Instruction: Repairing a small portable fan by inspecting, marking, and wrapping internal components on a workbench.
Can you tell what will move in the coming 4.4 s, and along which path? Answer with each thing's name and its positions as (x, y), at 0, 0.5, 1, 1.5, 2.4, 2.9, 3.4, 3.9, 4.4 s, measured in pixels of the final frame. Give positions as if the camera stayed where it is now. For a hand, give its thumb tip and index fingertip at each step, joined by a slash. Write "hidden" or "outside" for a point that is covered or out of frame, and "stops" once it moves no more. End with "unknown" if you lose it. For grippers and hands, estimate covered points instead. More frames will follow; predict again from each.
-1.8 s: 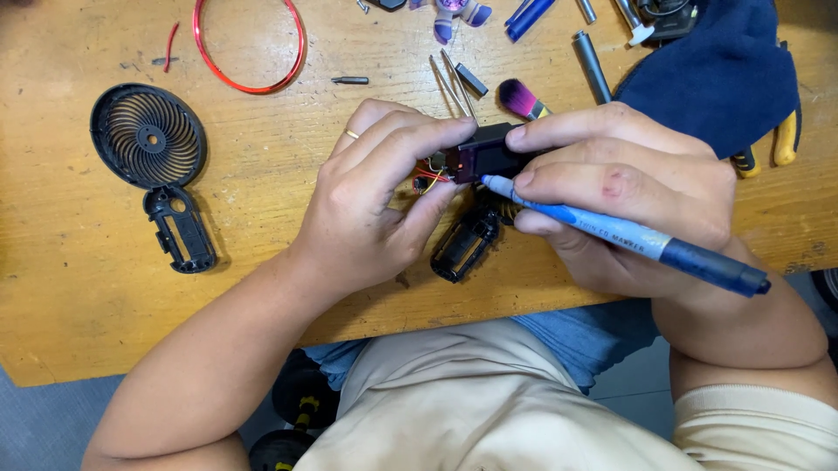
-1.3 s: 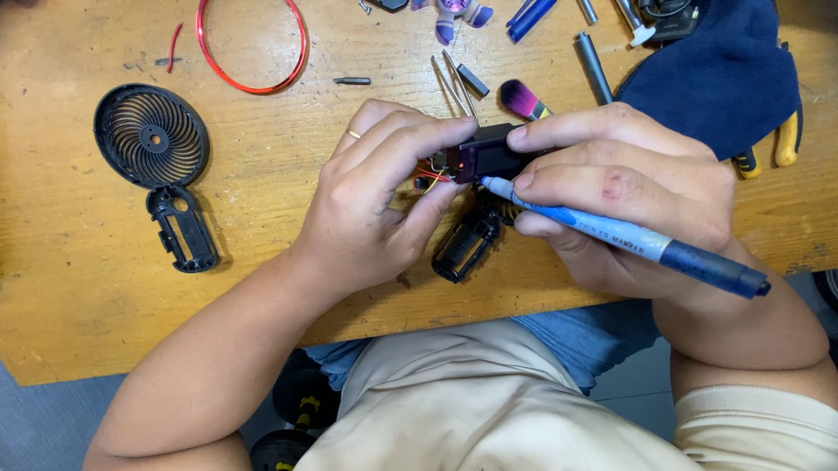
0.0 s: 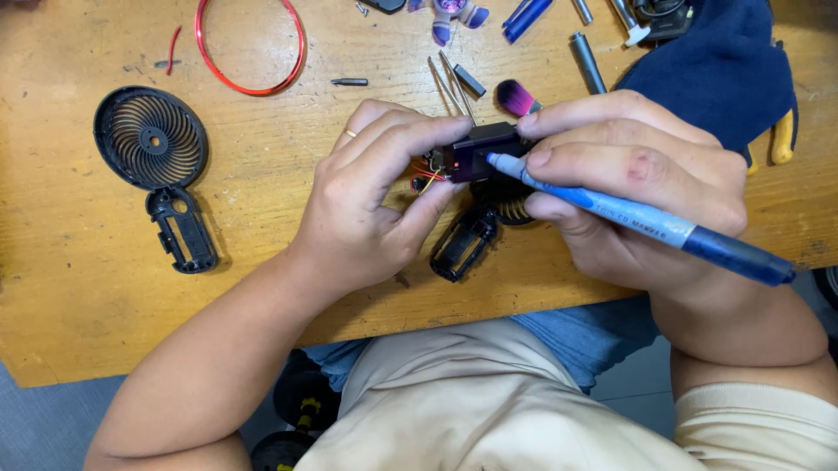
blue marker pen: (639, 217) (626, 226) (622, 229) (623, 220) (629, 225) (626, 233) (627, 229) (626, 234) (633, 226)
right hand: (535, 200)/(531, 171) (524, 205)/(525, 174) (525, 210)/(519, 182) (525, 201)/(523, 175) (527, 200)/(526, 174) (521, 216)/(520, 189) (523, 209)/(523, 179) (523, 213)/(522, 190) (526, 211)/(524, 180)

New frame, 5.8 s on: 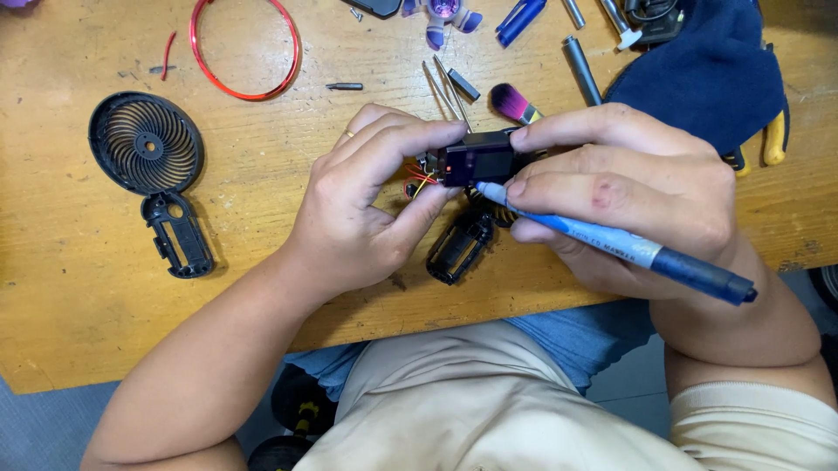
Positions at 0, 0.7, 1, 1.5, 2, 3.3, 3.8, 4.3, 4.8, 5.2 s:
blue marker pen: (617, 242) (635, 230) (635, 229) (635, 226) (639, 229) (638, 223) (641, 228) (635, 238) (642, 227) (647, 227)
right hand: (517, 220)/(518, 194) (527, 211)/(524, 184) (523, 215)/(523, 186) (534, 207)/(526, 179) (532, 209)/(525, 184) (528, 199)/(525, 177) (532, 208)/(529, 186) (529, 215)/(529, 192) (531, 208)/(531, 185) (532, 200)/(536, 178)

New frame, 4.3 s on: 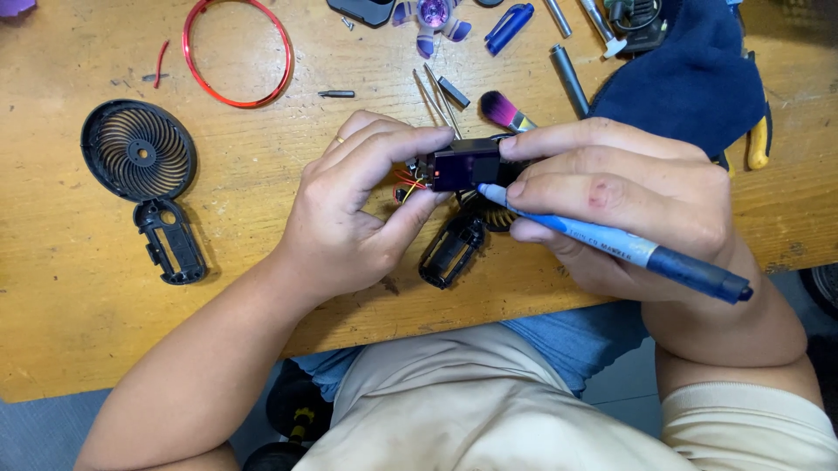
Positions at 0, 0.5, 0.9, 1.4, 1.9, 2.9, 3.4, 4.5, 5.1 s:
blue marker pen: (615, 242) (622, 232) (627, 231) (628, 231) (622, 240) (635, 235) (641, 227) (669, 199) (676, 168)
right hand: (513, 220)/(513, 198) (515, 213)/(515, 191) (516, 206)/(519, 184) (521, 208)/(520, 188) (522, 219)/(514, 200) (530, 207)/(523, 194) (543, 201)/(529, 183) (548, 189)/(552, 171) (564, 167)/(574, 143)

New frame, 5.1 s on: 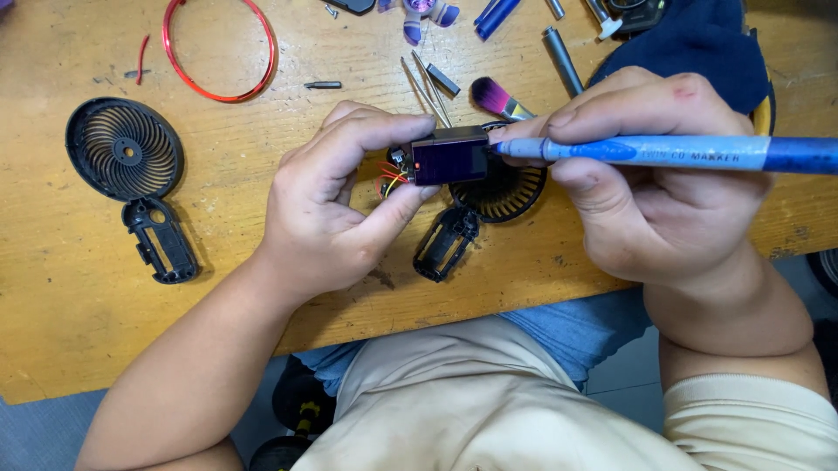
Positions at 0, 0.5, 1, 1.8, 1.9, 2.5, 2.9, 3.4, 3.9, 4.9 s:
blue marker pen: (670, 152) (670, 197) (668, 208) (669, 219) (671, 218) (660, 220) (660, 220) (660, 219) (664, 216) (656, 223)
right hand: (553, 154)/(564, 128) (554, 179)/(561, 148) (540, 185)/(547, 156) (544, 199)/(549, 172) (544, 198)/(549, 171) (535, 206)/(538, 175) (536, 202)/(542, 173) (531, 199)/(540, 169) (533, 193)/(544, 161) (530, 197)/(538, 165)

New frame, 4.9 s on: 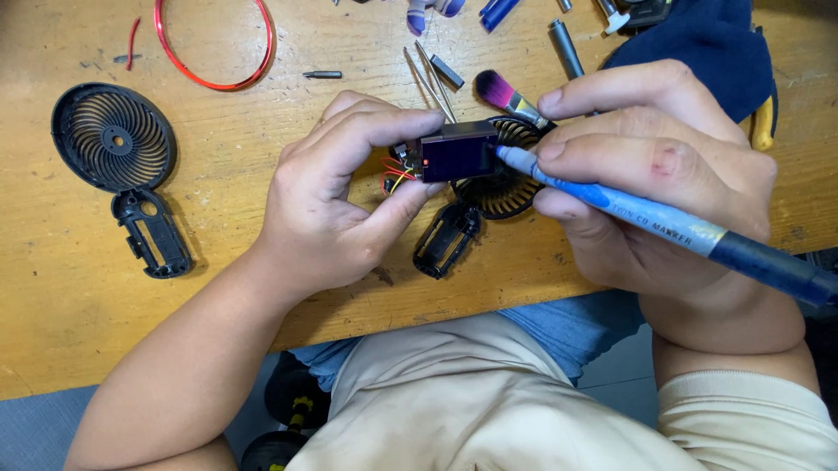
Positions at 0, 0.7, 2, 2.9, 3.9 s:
blue marker pen: (672, 224) (665, 232) (662, 232) (671, 223) (600, 151)
right hand: (542, 195)/(549, 162) (543, 206)/(545, 173) (539, 203)/(545, 168) (542, 197)/(551, 166) (544, 142)/(552, 105)

